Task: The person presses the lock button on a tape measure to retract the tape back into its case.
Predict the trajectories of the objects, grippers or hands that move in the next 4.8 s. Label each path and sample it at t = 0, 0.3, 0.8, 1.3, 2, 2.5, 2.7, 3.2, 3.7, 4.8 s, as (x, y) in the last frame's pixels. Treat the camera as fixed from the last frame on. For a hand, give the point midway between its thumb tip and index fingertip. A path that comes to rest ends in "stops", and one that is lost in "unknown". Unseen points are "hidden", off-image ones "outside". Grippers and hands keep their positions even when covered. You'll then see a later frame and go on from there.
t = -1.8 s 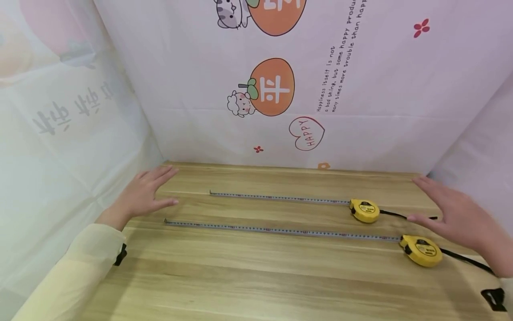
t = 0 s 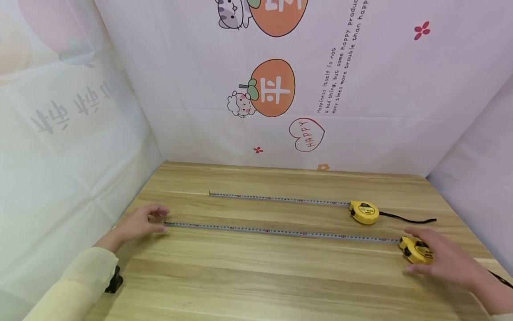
large yellow tape measure: (419, 251) (418, 250) (417, 250) (417, 251) (417, 249) (418, 248) (418, 245) (422, 237) (425, 229) (434, 216)
left hand: (174, 221) (175, 225) (173, 223) (172, 223) (172, 223) (171, 223) (171, 222) (171, 215) (169, 207) (164, 190)
right hand: (409, 249) (408, 252) (408, 252) (409, 251) (409, 249) (411, 249) (412, 246) (418, 238) (421, 230) (429, 218)

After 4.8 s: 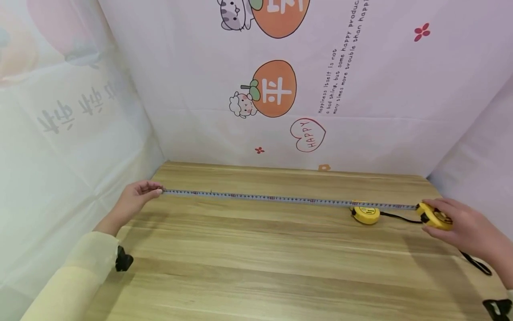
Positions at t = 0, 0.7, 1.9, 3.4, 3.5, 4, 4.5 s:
large yellow tape measure: (434, 216) (438, 213) (445, 208) (435, 208) stops
left hand: (167, 189) (169, 181) stops
right hand: (430, 218) (433, 215) (431, 210) (425, 206) (428, 206) stops

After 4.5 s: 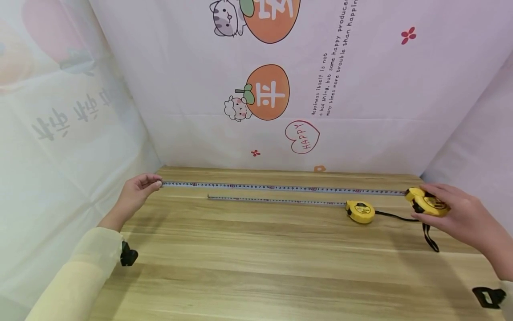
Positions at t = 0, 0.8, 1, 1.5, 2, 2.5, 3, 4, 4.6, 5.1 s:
large yellow tape measure: (427, 202) (423, 202) (422, 203) (423, 203) (422, 203) (420, 201) (419, 201) (411, 203) (406, 202) (405, 202)
left hand: (166, 181) (171, 180) (171, 180) (170, 179) (172, 180) (174, 180) (174, 181) (178, 181) stops
right hand: (424, 204) (418, 204) (417, 204) (417, 205) (417, 204) (414, 201) (413, 200) (406, 204) stops

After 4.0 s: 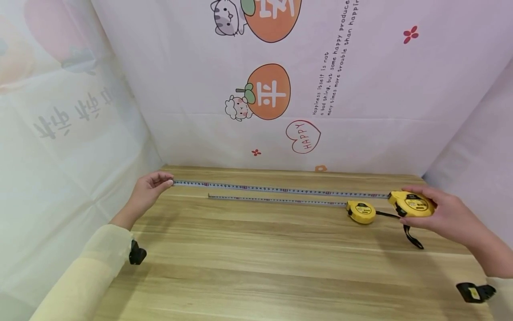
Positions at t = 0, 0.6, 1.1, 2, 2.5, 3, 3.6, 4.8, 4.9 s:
large yellow tape measure: (412, 204) (407, 203) (406, 202) (406, 202) (405, 203) (401, 202) (400, 203) (394, 202) (394, 202)
left hand: (178, 180) (182, 180) (182, 180) (187, 180) (190, 181) (194, 182) (197, 181) (202, 183) (202, 183)
right hand: (407, 204) (405, 202) (405, 202) (406, 201) (404, 202) (403, 203) (401, 203) (395, 203) (394, 203)

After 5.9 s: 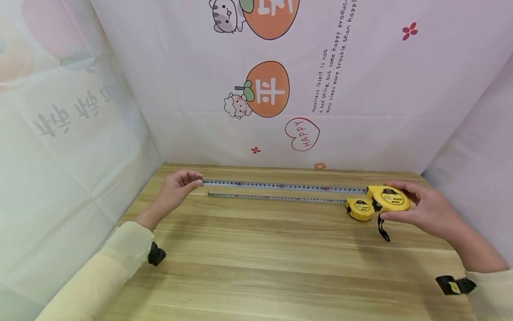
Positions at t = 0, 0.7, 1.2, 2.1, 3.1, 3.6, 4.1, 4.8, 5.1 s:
large yellow tape measure: (389, 199) (386, 200) (383, 201) (376, 201) (371, 201) (368, 202) stops
left hand: (207, 181) (211, 182) (211, 183) (215, 183) (220, 184) (222, 183) (225, 184) unknown
right hand: (389, 199) (385, 201) (383, 201) (376, 201) (372, 201) (369, 201) (366, 202) stops

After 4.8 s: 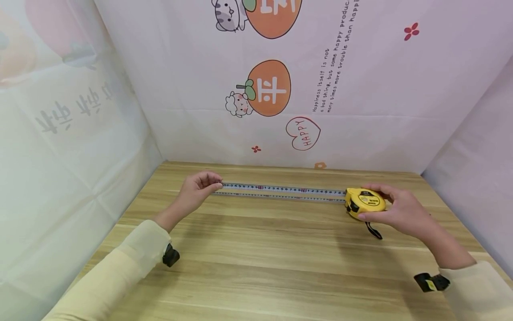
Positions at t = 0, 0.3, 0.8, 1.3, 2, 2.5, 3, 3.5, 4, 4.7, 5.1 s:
large yellow tape measure: (366, 202) (365, 202) (362, 201) (359, 201) (354, 200) (354, 201) (352, 201) (349, 201) (348, 202) (345, 202) (342, 201)
right hand: (366, 201) (364, 201) (362, 201) (359, 201) (355, 200) (353, 201) (351, 201) (349, 201) (347, 201) (345, 202) (343, 201)

